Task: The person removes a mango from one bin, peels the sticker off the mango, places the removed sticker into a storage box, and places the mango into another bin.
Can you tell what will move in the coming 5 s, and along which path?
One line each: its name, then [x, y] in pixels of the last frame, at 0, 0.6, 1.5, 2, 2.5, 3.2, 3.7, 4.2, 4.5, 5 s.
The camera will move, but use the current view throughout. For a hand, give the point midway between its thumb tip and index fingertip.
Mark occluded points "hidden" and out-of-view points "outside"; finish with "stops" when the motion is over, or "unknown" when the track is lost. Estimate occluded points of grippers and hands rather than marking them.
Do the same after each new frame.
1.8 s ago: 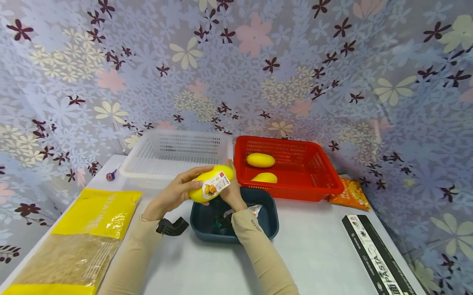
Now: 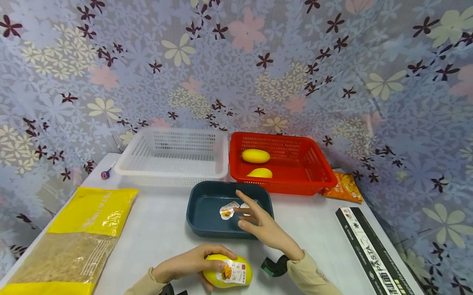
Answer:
yellow mango: [228, 271] [227, 265] [230, 261] stops
white fruit label sticker: [231, 272] [228, 261] [232, 257] [234, 257] [234, 257] [236, 257] [238, 258] [238, 259] stops
left hand: [238, 261] [232, 263] [232, 254] [232, 248] [233, 246] [237, 249] [239, 252] [240, 252] [240, 253] [242, 248]
right hand: [243, 205] [250, 240] [241, 258] stops

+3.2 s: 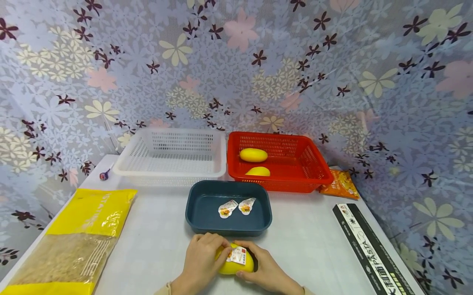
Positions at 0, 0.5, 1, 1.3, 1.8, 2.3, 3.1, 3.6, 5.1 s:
white fruit label sticker: [235, 255] [237, 255] [237, 256] [238, 256] [241, 256] [232, 248] [222, 221] hidden hidden
left hand: [236, 247] [238, 249] [239, 250] [239, 250] [240, 245] [233, 234] [225, 207] [223, 200] [222, 211]

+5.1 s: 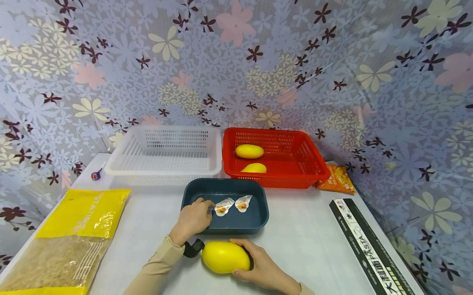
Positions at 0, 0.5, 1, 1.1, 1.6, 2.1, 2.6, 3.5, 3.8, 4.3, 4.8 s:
yellow mango: [225, 257] [226, 258] [226, 258] [226, 257] [226, 265] [230, 258] [233, 256] [236, 253] [244, 238] [258, 198] [271, 163]
left hand: [218, 210] [220, 204] [222, 200] [223, 198] [225, 192] [229, 188] [242, 177] [245, 162] stops
right hand: [236, 253] [235, 253] [236, 253] [236, 253] [235, 259] [240, 252] [244, 250] [248, 247] [255, 234] [270, 197] [282, 164]

